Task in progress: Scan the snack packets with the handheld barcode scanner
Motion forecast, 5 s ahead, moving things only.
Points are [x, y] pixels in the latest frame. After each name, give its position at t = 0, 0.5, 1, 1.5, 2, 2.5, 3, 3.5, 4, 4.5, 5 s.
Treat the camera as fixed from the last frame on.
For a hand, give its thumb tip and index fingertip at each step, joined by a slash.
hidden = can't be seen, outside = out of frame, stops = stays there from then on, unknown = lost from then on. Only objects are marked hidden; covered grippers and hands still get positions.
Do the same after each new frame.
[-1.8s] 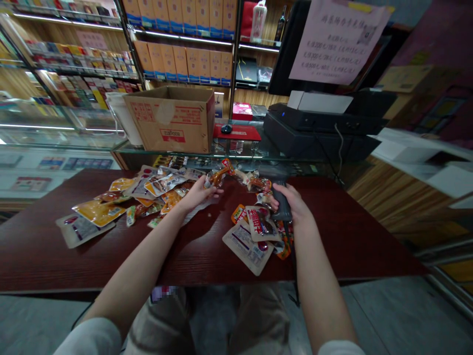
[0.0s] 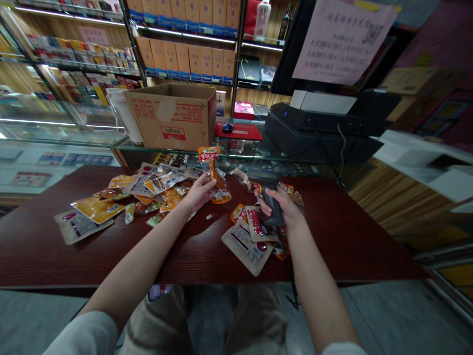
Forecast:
black handheld barcode scanner: [272, 204] [265, 199] [261, 201] [255, 206] [273, 202] [294, 194] [297, 193] [300, 194] [281, 197] [267, 204] [262, 202]
orange snack packet with red label: [214, 175] [205, 173] [196, 175] [196, 172] [199, 162] hidden hidden hidden hidden hidden hidden
clear packet of brown snack: [254, 187] [254, 187] [254, 187] [254, 187] [254, 187] [254, 187] [254, 187] [259, 181] [230, 178] [216, 182] [210, 178]
left hand: [218, 181]/[217, 174] [201, 172]/[205, 172] [192, 168]/[208, 168] [193, 174]/[203, 160] [201, 173]/[193, 165] [217, 184]/[215, 171] [231, 179]/[227, 172] [251, 189]/[249, 179] [227, 188]/[226, 176] [212, 189]/[218, 182] [208, 187]/[216, 179]
right hand: [264, 191]/[260, 191] [259, 194]/[255, 191] [254, 199]/[250, 198] [251, 204]/[247, 207] [265, 191]/[262, 190] [291, 179]/[285, 183] [294, 178]/[286, 183] [295, 180]/[289, 182] [274, 186]/[271, 186] [262, 192]/[258, 191] [255, 196]/[253, 195]

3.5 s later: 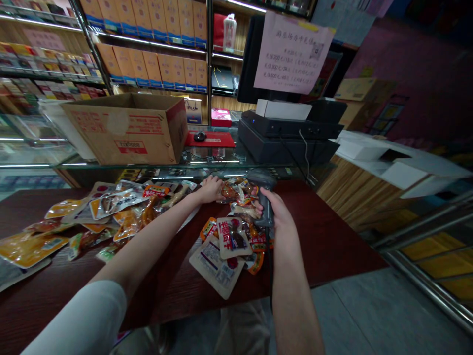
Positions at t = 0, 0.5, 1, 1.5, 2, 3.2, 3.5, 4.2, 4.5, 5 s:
black handheld barcode scanner: [265, 202] [245, 209] [231, 218] [226, 217] [225, 219] [239, 213] [251, 202] [257, 200] [252, 203] [242, 212]
clear packet of brown snack: [228, 191] [189, 194] [174, 200] [167, 197] [171, 198] [151, 195] hidden hidden hidden hidden
clear packet of pale chicken foot: [207, 187] [207, 187] [207, 187] [207, 187] [207, 187] [207, 187] [207, 187] [217, 190] [200, 206] [197, 221]
left hand: [224, 199]/[222, 188] [192, 203]/[192, 189] [177, 205]/[184, 197] [172, 204]/[181, 194] [172, 204]/[181, 198] [166, 197]/[153, 183] [140, 195]/[133, 180] [211, 195]/[217, 185] [196, 183]/[200, 187] [191, 234]/[194, 219]
right hand: [259, 188]/[256, 191] [236, 198]/[236, 197] [224, 206]/[222, 205] [217, 211]/[217, 209] [215, 214]/[215, 211] [232, 199]/[231, 199] [246, 191]/[244, 192] [252, 188]/[247, 190] [245, 191]/[242, 193] [232, 198]/[231, 199]

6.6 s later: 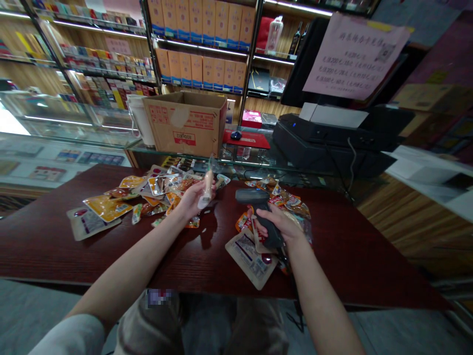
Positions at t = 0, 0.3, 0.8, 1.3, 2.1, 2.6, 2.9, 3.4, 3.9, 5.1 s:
black handheld barcode scanner: [264, 214] [265, 212] [267, 210] [259, 217] [263, 216] [319, 203] [323, 215] [326, 215] [320, 217] [252, 231]
clear packet of pale chicken foot: [208, 185] [207, 191] [214, 185] [206, 180] [204, 178] [214, 164] hidden hidden hidden hidden
orange snack packet with red label: hidden hidden hidden hidden hidden [266, 184] [266, 184] [275, 189] [263, 185] [205, 185]
left hand: [207, 184]/[213, 180] [208, 178]/[221, 182] [210, 181]/[217, 178] [201, 178]/[202, 168] [204, 174]/[202, 169] [210, 177]/[210, 161] [224, 192]/[218, 190] [261, 198]/[266, 192] [246, 187]/[244, 189] [211, 185]/[209, 177]
right hand: [255, 210]/[250, 214] [258, 210]/[254, 208] [260, 209]/[255, 210] [252, 218]/[248, 215] [255, 215]/[251, 213] [313, 195]/[307, 193] [320, 202]/[310, 204] [323, 203]/[315, 205] [316, 205]/[307, 209] [241, 223]/[244, 220]

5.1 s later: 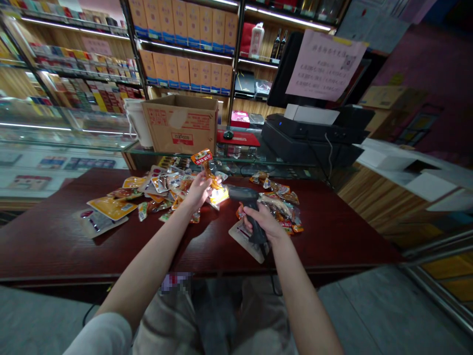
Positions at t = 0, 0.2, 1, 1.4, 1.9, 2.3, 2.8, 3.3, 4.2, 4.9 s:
black handheld barcode scanner: [252, 214] [252, 214] [295, 213] [300, 209] [287, 203] [287, 201] [263, 196] [262, 195] [284, 194] [286, 195]
orange snack packet with red label: [209, 177] [209, 177] [212, 187] hidden hidden hidden hidden hidden hidden hidden
large brown paper snack pouch: [247, 241] [247, 241] [247, 241] [256, 239] [251, 205] [238, 182] [223, 173] [224, 175] [216, 176] [218, 178]
small brown and red snack pouch: [262, 220] [262, 220] [262, 220] [267, 218] [259, 204] [253, 193] [253, 193] [253, 193] [253, 193] [256, 184]
left hand: [213, 179]/[210, 173] [213, 179]/[211, 171] [227, 197]/[224, 185] [255, 238]/[266, 218] [247, 207]/[249, 199] [240, 182]/[229, 178] [220, 175]/[212, 174] [219, 175]/[216, 170] [229, 189]/[226, 183] [245, 185]/[246, 186]
right hand: [243, 208]/[244, 207] [242, 209]/[244, 209] [292, 202]/[286, 204] [299, 200]/[291, 201] [283, 193]/[278, 198] [283, 192]/[276, 196] [257, 188]/[256, 189] [257, 188]/[254, 193] [280, 185]/[275, 188] [284, 184]/[277, 187]

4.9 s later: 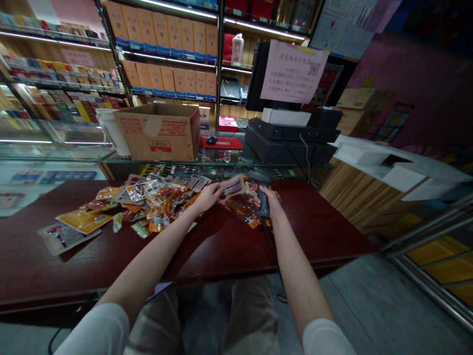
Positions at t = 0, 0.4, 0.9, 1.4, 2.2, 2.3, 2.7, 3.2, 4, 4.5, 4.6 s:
black handheld barcode scanner: [262, 195] [240, 202] [227, 207] [227, 209] [266, 200] [268, 202] [278, 203] [272, 203] [243, 203] stops
small brown and red snack pouch: [233, 186] [202, 179] [199, 179] [200, 181] [188, 184] [186, 187] [182, 190] stops
orange chicken foot snack packet: [240, 210] [240, 210] [240, 210] [240, 210] [240, 210] [240, 210] [251, 215] [213, 182] [188, 181] [191, 188] [190, 187]
left hand: [224, 188]/[225, 190] [202, 187]/[203, 183] [198, 185]/[202, 185] [199, 186]/[202, 187] [205, 196]/[199, 184] [213, 199]/[216, 188] [232, 211]/[232, 206] [209, 185]/[208, 187] [199, 189]/[198, 186] [202, 192]/[203, 188] [200, 191]/[202, 185]
right hand: [259, 185]/[254, 188] [233, 194]/[232, 194] [222, 200]/[221, 200] [221, 202]/[220, 203] [262, 191]/[258, 195] [265, 193]/[260, 196] [277, 192]/[270, 194] [268, 195]/[262, 199] [241, 196]/[236, 195] stops

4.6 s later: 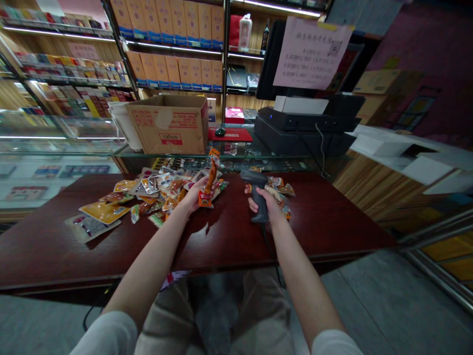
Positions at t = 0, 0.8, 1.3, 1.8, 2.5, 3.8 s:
black handheld barcode scanner: [258, 195] [254, 200] [257, 196] [256, 197] [298, 193] [273, 194]
orange chicken foot snack packet: [210, 178] [209, 177] [215, 183] [218, 185] [197, 183] [189, 187]
clear packet of pale chicken foot: [274, 193] [274, 193] [274, 193] [274, 193] [274, 193] [224, 166]
left hand: [213, 184]/[215, 178] [207, 177]/[214, 175] [212, 183]/[218, 181] [217, 186]/[223, 184] [203, 184]/[196, 175] [222, 179]/[219, 169]
right hand: [256, 189]/[249, 187] [250, 194]/[244, 193] [255, 189]/[248, 186] [252, 191]/[249, 188] [295, 186]/[288, 188] [268, 185]/[263, 187]

